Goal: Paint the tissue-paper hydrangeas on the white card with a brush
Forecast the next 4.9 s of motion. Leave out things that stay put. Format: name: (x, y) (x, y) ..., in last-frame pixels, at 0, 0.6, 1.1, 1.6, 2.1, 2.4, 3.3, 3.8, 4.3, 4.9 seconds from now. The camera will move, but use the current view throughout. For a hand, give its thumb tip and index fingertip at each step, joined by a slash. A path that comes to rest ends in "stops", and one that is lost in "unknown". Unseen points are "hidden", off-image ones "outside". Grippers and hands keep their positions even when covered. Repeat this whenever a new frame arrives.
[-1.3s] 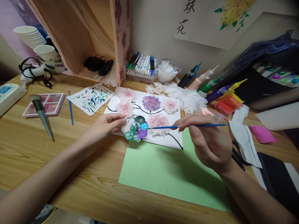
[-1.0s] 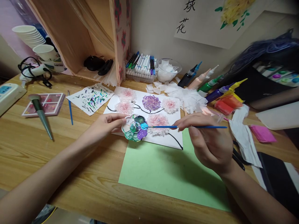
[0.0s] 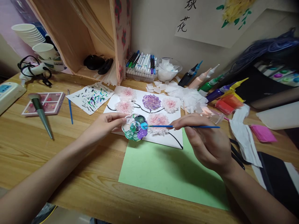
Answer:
thin blue paintbrush: (182, 126) (183, 123) (183, 125) (182, 126) (182, 126) (183, 125) (184, 119) (184, 114) (190, 116) (196, 108)
right hand: (185, 130)/(174, 127) (186, 128)/(174, 126) (185, 129)/(173, 127) (185, 129)/(174, 127) (184, 129)/(173, 127) (185, 130)/(174, 127) (191, 121)/(179, 118) (194, 112)/(186, 111) (197, 116)/(186, 112) (207, 106)/(195, 107)

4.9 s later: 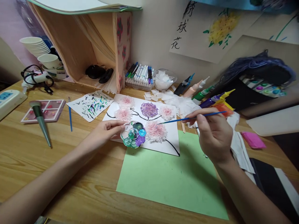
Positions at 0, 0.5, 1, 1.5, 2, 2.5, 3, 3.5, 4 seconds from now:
thin blue paintbrush: (189, 118) (182, 119) (182, 117) (184, 116) (184, 116) (183, 116) (183, 116) (182, 130) (191, 116)
right hand: (198, 117)/(188, 117) (189, 117)/(180, 117) (189, 115)/(180, 114) (192, 112)/(183, 112) (192, 113)/(184, 114) (191, 113)/(182, 113) (191, 112)/(184, 113) (189, 130)/(178, 129) (200, 113)/(192, 115)

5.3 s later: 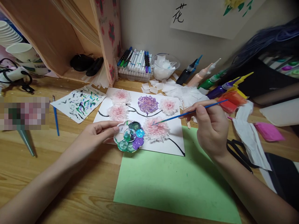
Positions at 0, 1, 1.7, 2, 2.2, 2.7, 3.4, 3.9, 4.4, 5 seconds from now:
thin blue paintbrush: (189, 113) (194, 114) (195, 115) (195, 114) (200, 114) (199, 112) (195, 110) (190, 112) (201, 114) (199, 112)
right hand: (200, 106)/(191, 110) (200, 111)/(189, 113) (202, 111)/(191, 113) (204, 110)/(193, 112) (205, 109)/(193, 112) (204, 109)/(193, 110) (204, 104)/(193, 109) (198, 107)/(186, 111) (207, 110)/(193, 114) (205, 107)/(192, 111)

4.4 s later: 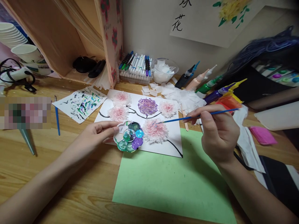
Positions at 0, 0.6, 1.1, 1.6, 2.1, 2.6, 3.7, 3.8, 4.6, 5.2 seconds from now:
thin blue paintbrush: (197, 116) (195, 115) (192, 115) (190, 115) (203, 115) (186, 130) (189, 113) (189, 113) (193, 112) (193, 115)
right hand: (203, 113)/(190, 117) (201, 110)/(190, 114) (200, 110)/(188, 114) (201, 109)/(188, 113) (213, 110)/(201, 113) (192, 129)/(182, 130) (202, 105)/(196, 109) (201, 105)/(196, 109) (206, 104)/(200, 109) (203, 109)/(194, 113)

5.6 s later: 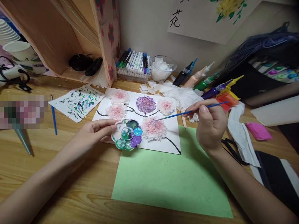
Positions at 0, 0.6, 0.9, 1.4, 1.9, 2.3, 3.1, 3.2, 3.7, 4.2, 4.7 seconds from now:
flower-shaped paint palette: (127, 134) (127, 134) (127, 135) (132, 138) (133, 136) (131, 134) stops
thin blue paintbrush: (191, 112) (183, 127) (182, 129) (195, 130) (194, 124) (190, 138) (189, 139) (187, 139) (186, 137) (193, 137) (188, 137)
left hand: (119, 126)/(120, 124) (119, 125)/(122, 124) (120, 126)/(122, 124) (125, 131)/(126, 125) (125, 130)/(126, 123) (123, 128)/(123, 122) (122, 126)/(122, 121) stops
right hand: (200, 105)/(191, 110) (195, 125)/(182, 126) (195, 126)/(182, 127) (199, 131)/(197, 131) (195, 125)/(191, 123) (192, 139)/(185, 136) (191, 140)/(183, 138) (191, 140)/(183, 138) (191, 139)/(182, 137) (194, 138)/(187, 136) (190, 139)/(181, 136)

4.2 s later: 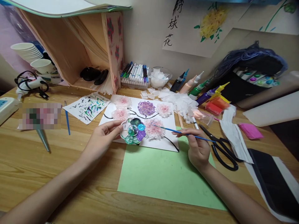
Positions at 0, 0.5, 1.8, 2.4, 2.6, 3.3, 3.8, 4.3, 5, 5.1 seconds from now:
flower-shaped paint palette: (133, 131) (133, 131) (132, 131) (133, 133) (133, 132) (127, 126) stops
thin blue paintbrush: (188, 134) (183, 135) (186, 137) (175, 145) (179, 144) (176, 132) (176, 131) (177, 130) (179, 137) (179, 137)
left hand: (126, 125)/(126, 121) (127, 124)/(125, 121) (126, 125)/(127, 121) (127, 126)/(129, 122) (127, 126)/(128, 122) (121, 120)/(123, 116) stops
right hand: (189, 135)/(182, 133) (185, 136)/(177, 134) (193, 141)/(185, 139) (180, 150)/(172, 144) (184, 148)/(177, 142) (182, 133)/(174, 132) (179, 132)/(172, 131) (182, 131)/(174, 131) (180, 137)/(173, 136) (179, 138)/(172, 137)

